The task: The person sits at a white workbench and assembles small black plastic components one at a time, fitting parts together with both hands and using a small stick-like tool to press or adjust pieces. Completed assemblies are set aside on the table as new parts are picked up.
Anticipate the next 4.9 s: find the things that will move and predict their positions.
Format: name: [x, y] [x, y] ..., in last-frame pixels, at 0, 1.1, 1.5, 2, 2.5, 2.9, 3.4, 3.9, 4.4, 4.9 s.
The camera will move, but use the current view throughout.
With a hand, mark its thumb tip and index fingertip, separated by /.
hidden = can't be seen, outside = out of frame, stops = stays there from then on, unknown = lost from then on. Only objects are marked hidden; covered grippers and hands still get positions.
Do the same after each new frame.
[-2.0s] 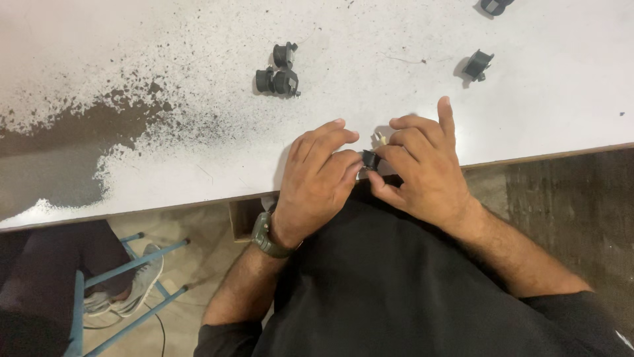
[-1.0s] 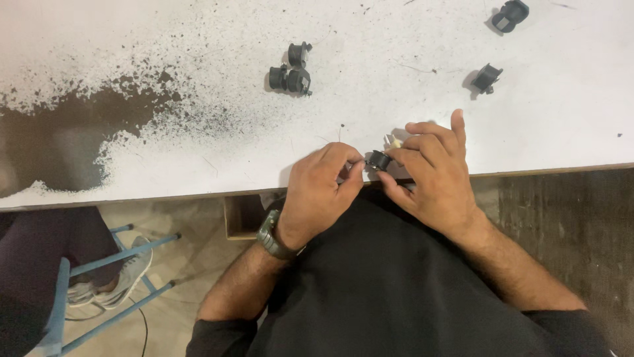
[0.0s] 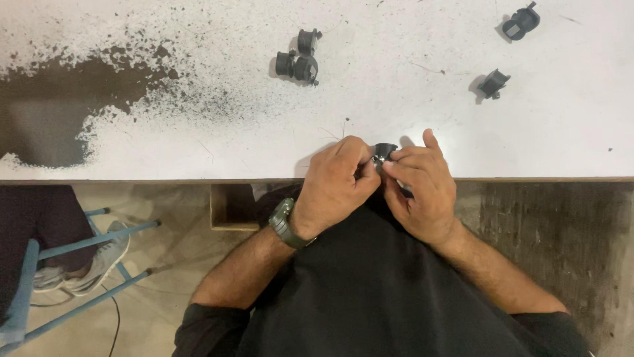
small blade with tape-wrapped handle: [394, 177] [419, 143] [414, 129] [393, 132] [399, 132] [406, 141] [395, 178] [393, 178] [390, 182] [391, 157]
small black coil bobbin: [383, 154] [433, 109] [411, 87] stops
small black coil bobbin: [285, 64] [350, 114] [374, 132] [378, 149] [384, 149] [380, 148] [379, 148] [380, 148] [375, 148] [373, 147]
left hand: [371, 165]/[363, 163] [311, 54]/[306, 34] [373, 145]/[373, 120] [365, 157]/[367, 146] [371, 158]/[376, 149] [363, 170]/[362, 154] [363, 162]/[367, 159] [369, 158]/[369, 153] [362, 160]/[365, 153] [357, 163]/[360, 158]
right hand: [386, 169]/[391, 168] [427, 151]/[414, 143] [417, 151]/[404, 141] [380, 165]/[386, 141] [384, 165]/[390, 140] [388, 164]/[398, 152] [384, 172]/[389, 164] [382, 171]/[386, 164] [381, 165]/[382, 168] [379, 165]/[374, 163]

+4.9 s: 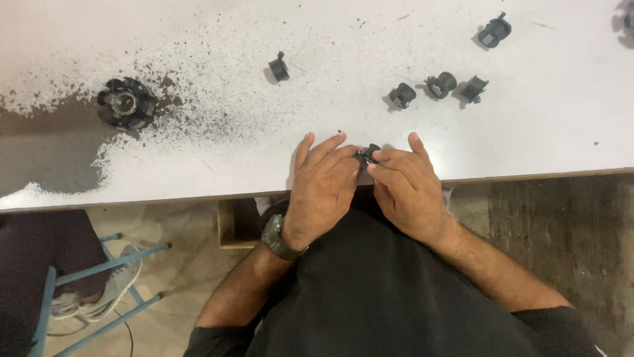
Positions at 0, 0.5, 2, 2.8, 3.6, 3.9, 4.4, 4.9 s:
small blade with tape-wrapped handle: [389, 163] [388, 138] [386, 145] [392, 186] [418, 143] [397, 151] [378, 144] [383, 151]
small black coil bobbin: [369, 155] [373, 157] [372, 164] [378, 166] [418, 99] stops
small black coil bobbin: [279, 68] [279, 68] [279, 68] [279, 68] [279, 68] [337, 125] [364, 160] [364, 165]
left hand: [355, 172]/[358, 167] [368, 153]/[351, 116] [367, 163]/[366, 153] [365, 175]/[358, 172] [294, 75]/[260, 58] [340, 134]/[344, 123] [358, 171]/[359, 166] [353, 191]/[351, 176]
right hand: [377, 173]/[372, 170] [370, 172]/[381, 146] [371, 178]/[381, 154] [382, 185]/[387, 176] [419, 149]/[418, 142] [404, 168]/[389, 161] [370, 177]/[374, 154] [370, 181]/[377, 160]

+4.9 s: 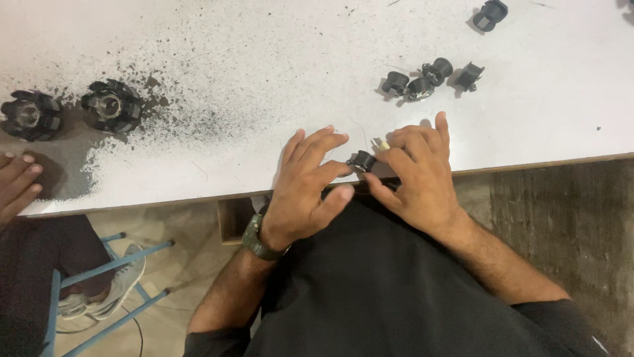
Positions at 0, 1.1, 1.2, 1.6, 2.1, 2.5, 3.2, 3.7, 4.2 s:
small blade with tape-wrapped handle: [382, 146] [381, 181] [380, 182] [378, 183] [377, 190] [377, 186] [375, 143] [374, 147] [381, 158]
small black coil bobbin: [363, 162] [356, 155] [356, 155] [355, 156] [351, 156] [351, 156] [361, 162] stops
left hand: [352, 190]/[349, 174] [347, 172]/[345, 165] [348, 172]/[347, 165] [349, 169]/[349, 166] [344, 169]/[344, 163] [343, 172]/[344, 164] [343, 170]/[344, 160] [353, 169]/[350, 161] [347, 171]/[340, 169]
right hand: [370, 177]/[377, 155] [368, 175]/[371, 168] [368, 177]/[370, 169] [364, 177]/[367, 171] [365, 179]/[366, 178] [367, 175]/[362, 174] [365, 177]/[367, 153] [364, 181]/[368, 158] [379, 177]/[373, 167]

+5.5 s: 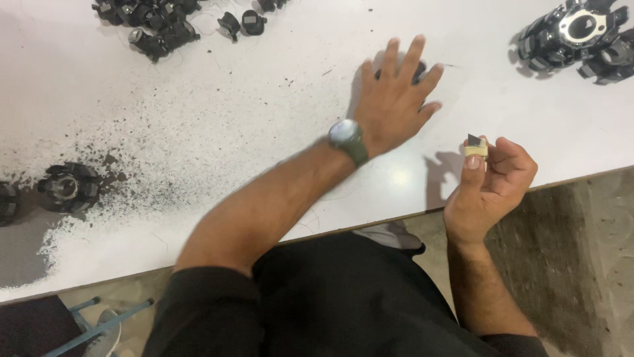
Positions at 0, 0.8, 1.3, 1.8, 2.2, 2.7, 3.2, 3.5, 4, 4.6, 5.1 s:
small blade with tape-wrapped handle: [475, 149] [285, 226] [331, 208] [346, 199] [319, 204] [312, 215] [310, 214] [311, 215] [312, 213] [314, 208] [306, 214]
black ring-shaped stator: [69, 187] [69, 187] [162, 203] [285, 216] [291, 211] [289, 211] [291, 211] [293, 211] [284, 216] [287, 215] [289, 215]
left hand: [439, 105]/[443, 59] [177, 271]/[151, 242] [194, 248]/[89, 200] [312, 252]/[268, 180] [294, 217]/[282, 197] [284, 213]/[278, 203] [292, 211]/[283, 210] [288, 211]/[283, 209] [264, 207]/[250, 197] [279, 219]/[278, 210] [276, 210]/[272, 201]
right hand: [475, 160]/[495, 150] [288, 232]/[283, 224] [332, 217]/[329, 216] [347, 206]/[355, 201] [318, 210]/[322, 198] [307, 213]/[302, 206] [304, 211]/[301, 206] [304, 213]/[302, 207] [305, 209]/[303, 203] [306, 206]/[303, 200] [300, 214]/[296, 208]

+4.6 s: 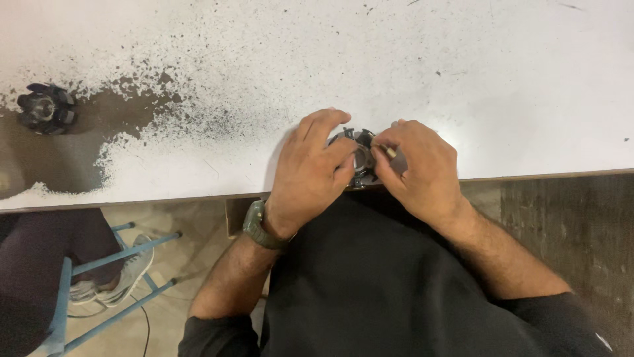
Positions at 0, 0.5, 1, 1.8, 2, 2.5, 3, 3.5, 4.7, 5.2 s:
small blade with tape-wrapped handle: [389, 152] [379, 157] [377, 161] [382, 154] [417, 140] [488, 97] [481, 109] [466, 120] [403, 161] [401, 160]
black ring-shaped stator: [354, 158] [356, 158] [360, 162] [364, 159] [388, 145] [553, 32] stops
black ring-shaped stator: [46, 108] [46, 108] [46, 108] [46, 108] [46, 108] [150, 93] [269, 116] [283, 108] stops
black ring-shaped stator: hidden hidden hidden outside outside [98, 100] [184, 128] [306, 130] [365, 141] [361, 140]
left hand: [348, 159]/[349, 149] [347, 148]/[345, 138] [348, 157]/[347, 150] [352, 155]/[349, 145] [346, 153]/[337, 141] [149, 72]/[68, 45] [293, 150]/[256, 56] [358, 169]/[334, 83] [372, 155]/[371, 146] [372, 149]/[370, 143]
right hand: [378, 149]/[381, 141] [369, 158]/[371, 148] [367, 157]/[370, 151] [373, 152]/[375, 149] [407, 131]/[411, 126] [491, 103]/[502, 95] [486, 119]/[503, 108] [471, 133]/[488, 121] [394, 160]/[398, 149] [394, 158]/[398, 150]

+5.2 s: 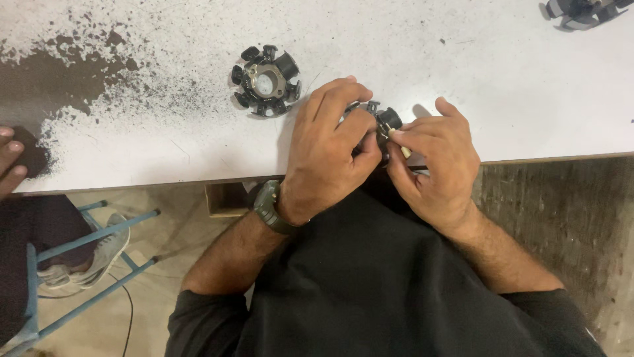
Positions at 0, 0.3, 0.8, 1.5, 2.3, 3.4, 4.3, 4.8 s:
small blade with tape-wrapped handle: [401, 146] [401, 145] [403, 146] [410, 135] [407, 145] [398, 151] [473, 110] [369, 134]
black ring-shaped stator: [266, 80] [266, 80] [266, 80] [266, 80] [266, 80] [266, 80] [293, 99] [334, 131]
black ring-shaped stator: [371, 134] [372, 136] [373, 136] [379, 143] [382, 145] [382, 141] [545, 51] [545, 51]
left hand: [369, 132]/[368, 125] [373, 147]/[370, 140] [370, 131]/[369, 124] [371, 130]/[375, 108] [369, 128]/[368, 114] [363, 137]/[366, 127] [319, 131]/[287, 41] [336, 134]/[328, 112]
right hand: [393, 142]/[399, 135] [391, 143]/[397, 135] [393, 143]/[402, 131] [404, 133]/[412, 126] [396, 142]/[405, 135] [383, 144]/[394, 142] [472, 111]/[486, 104] [368, 138]/[373, 128]

